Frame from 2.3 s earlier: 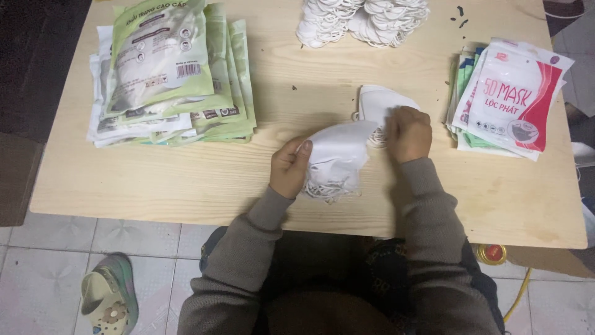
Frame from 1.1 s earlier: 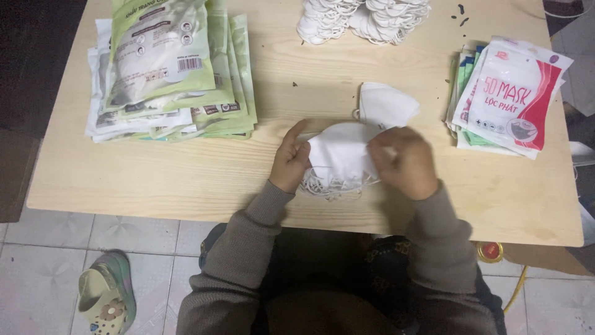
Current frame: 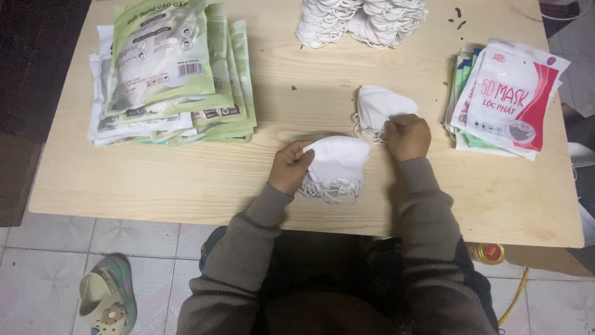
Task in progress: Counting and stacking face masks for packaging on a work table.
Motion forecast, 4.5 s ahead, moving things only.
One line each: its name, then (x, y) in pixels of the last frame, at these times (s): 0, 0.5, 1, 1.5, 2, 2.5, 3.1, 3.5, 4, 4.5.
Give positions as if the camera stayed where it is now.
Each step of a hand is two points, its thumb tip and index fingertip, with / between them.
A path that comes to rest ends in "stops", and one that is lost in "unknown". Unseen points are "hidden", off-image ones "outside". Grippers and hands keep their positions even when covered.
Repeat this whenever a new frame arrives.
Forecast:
white folded face mask: (384, 108) (380, 118) (333, 157) (339, 152) (336, 159) hidden hidden hidden hidden hidden
white folded face mask: hidden hidden (383, 108) (383, 108) (383, 108) (381, 107) (386, 119) (333, 159) (339, 158) hidden
left hand: (313, 151)/(317, 142) (310, 150)/(314, 142) (304, 143)/(313, 144) (305, 147)/(311, 146) (313, 149)/(313, 139) (313, 151)/(312, 138) (308, 152)/(306, 139) (304, 144)/(307, 135) (312, 152)/(305, 136) (310, 153)/(306, 137)
right hand: (390, 122)/(391, 118) (391, 134)/(390, 129) (351, 168)/(348, 165) (357, 159)/(354, 152) (362, 138)/(359, 135) (385, 122)/(386, 117) (412, 129)/(413, 124) (350, 166)/(350, 161) (383, 122)/(385, 115) (397, 115)/(396, 110)

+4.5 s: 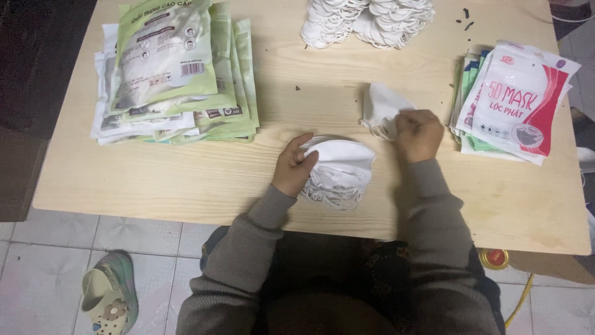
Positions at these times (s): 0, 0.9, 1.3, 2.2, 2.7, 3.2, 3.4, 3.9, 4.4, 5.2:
stack of white face masks: (339, 170) (340, 170) (341, 171) (336, 175) (341, 168) (340, 170) (340, 171) (334, 168) (296, 134) (309, 144)
thick fanned stack of white masks: hidden hidden hidden hidden hidden hidden hidden hidden (328, 178) (377, 123)
white folded face mask: (386, 109) (344, 160) hidden hidden hidden hidden hidden hidden hidden hidden
white folded face mask: hidden (389, 108) (386, 109) (343, 162) (344, 159) hidden hidden hidden hidden hidden
white folded face mask: hidden hidden hidden (388, 111) (388, 111) (393, 103) (370, 141) (333, 152) hidden hidden
left hand: (313, 155)/(309, 138) (318, 153)/(321, 156) (318, 152)/(322, 156) (309, 139)/(321, 150) (318, 151)/(317, 153) (320, 150)/(314, 162) (314, 146)/(316, 160) (313, 149)/(312, 141) (264, 133)/(269, 127) (284, 136)/(290, 130)
right hand: (402, 117)/(401, 112) (380, 134)/(379, 131) (389, 126)/(395, 120) (368, 164)/(366, 160) (382, 127)/(387, 119) (403, 117)/(404, 114) (385, 144)/(385, 140) (369, 145)/(371, 133) (324, 176)/(338, 132) (339, 167)/(354, 129)

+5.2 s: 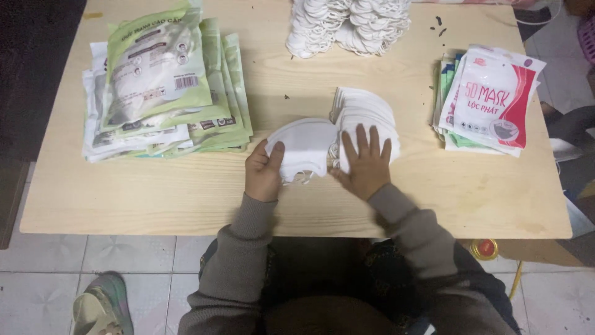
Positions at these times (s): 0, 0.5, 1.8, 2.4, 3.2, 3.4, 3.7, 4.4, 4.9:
stack of white face masks: (302, 149) (318, 159) (323, 177) (324, 185) (325, 193) (326, 194) (325, 198) (322, 172) (320, 169)
thick fanned stack of white masks: (365, 126) (366, 112) stops
left hand: (278, 142)/(283, 136) (299, 150)/(303, 142) (309, 159)/(316, 168) (313, 161)/(323, 174) (305, 159)/(322, 171) (301, 156)/(322, 163) (316, 171)/(328, 177) (301, 153)/(312, 151) (298, 153)/(308, 152)
right hand: (332, 170)/(344, 132) (349, 142)/(352, 114) (328, 164)/(331, 151) (325, 165)/(328, 162) (323, 170)/(322, 164) (323, 171)/(322, 164) (320, 172)/(322, 169) (367, 134)/(378, 113) (382, 121)/(382, 118)

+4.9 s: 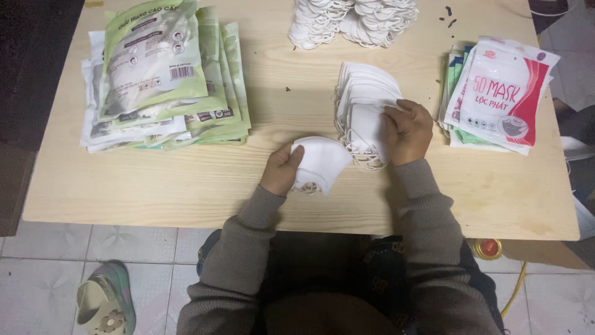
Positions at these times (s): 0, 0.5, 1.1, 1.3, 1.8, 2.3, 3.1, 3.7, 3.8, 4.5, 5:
stack of white face masks: (321, 164) (307, 161) (323, 165) (323, 164) (313, 157) (317, 164) (318, 160) (311, 162) (319, 164) stops
white folded face mask: (373, 130) (340, 160) hidden hidden hidden hidden hidden hidden hidden hidden hidden
white folded face mask: hidden hidden (369, 128) (373, 128) (371, 131) (327, 163) hidden hidden hidden hidden hidden
white folded face mask: hidden hidden hidden hidden hidden (380, 124) (373, 134) (334, 162) (328, 163) hidden hidden
right hand: (386, 115)/(386, 112) (355, 138)/(358, 130) (366, 124)/(373, 110) (382, 125)/(401, 100) (389, 117)/(397, 114) (337, 148)/(342, 144) (384, 125)/(393, 121) (339, 155)/(345, 145) (334, 157)/(340, 147) (377, 130)/(393, 105) (394, 118)/(397, 114)

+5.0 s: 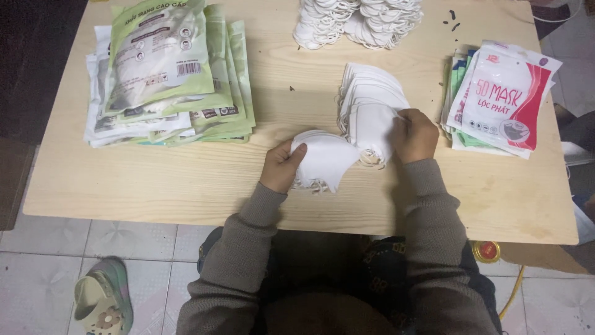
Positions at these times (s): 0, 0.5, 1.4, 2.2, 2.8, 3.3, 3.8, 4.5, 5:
stack of white face masks: (323, 159) (310, 157) (325, 162) (324, 160) (321, 159) (317, 163) (326, 163) (318, 162) (324, 168)
white folded face mask: (375, 130) (349, 151) hidden hidden hidden hidden hidden hidden hidden
white folded face mask: hidden hidden (375, 126) (376, 128) (381, 126) (334, 157) hidden hidden hidden
white folded face mask: hidden hidden hidden hidden hidden (375, 123) (375, 123) (363, 145) (329, 166)
right hand: (399, 119)/(401, 115) (367, 133)/(370, 126) (386, 130)/(400, 111) (397, 120)/(404, 113) (409, 112)/(409, 111) (352, 144)/(354, 139) (378, 128)/(389, 111) (372, 127)/(377, 122) (341, 148)/(344, 142)

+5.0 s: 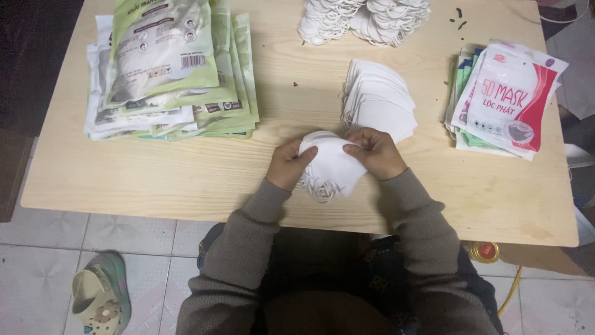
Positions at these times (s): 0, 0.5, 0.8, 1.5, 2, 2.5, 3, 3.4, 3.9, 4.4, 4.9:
stack of white face masks: (327, 165) (331, 163) (332, 160) (326, 162) (332, 169) (338, 157) (341, 161) (331, 160) (336, 154) (319, 177) (315, 179)
white folded face mask: (386, 120) (386, 120) (384, 118) (332, 156) hidden hidden hidden hidden hidden hidden hidden
left hand: (316, 144)/(318, 141) (314, 143)/(316, 138) (313, 143)/(316, 139) (314, 145)/(312, 136) (304, 136)/(305, 127) (303, 137)/(319, 132) (292, 132)/(307, 129) (320, 151)/(318, 139) (325, 148)/(313, 126) (295, 132)/(308, 138) (290, 134)/(314, 147)
right hand: (345, 146)/(348, 140) (388, 128)/(409, 105) (408, 111)/(415, 112) (356, 153)/(348, 135) (341, 172)/(350, 146) (333, 173)/(344, 152) (344, 165)/(349, 149) (359, 154)/(354, 134) (344, 158)/(350, 142) (322, 194)/(324, 165) (332, 187)/(329, 165)

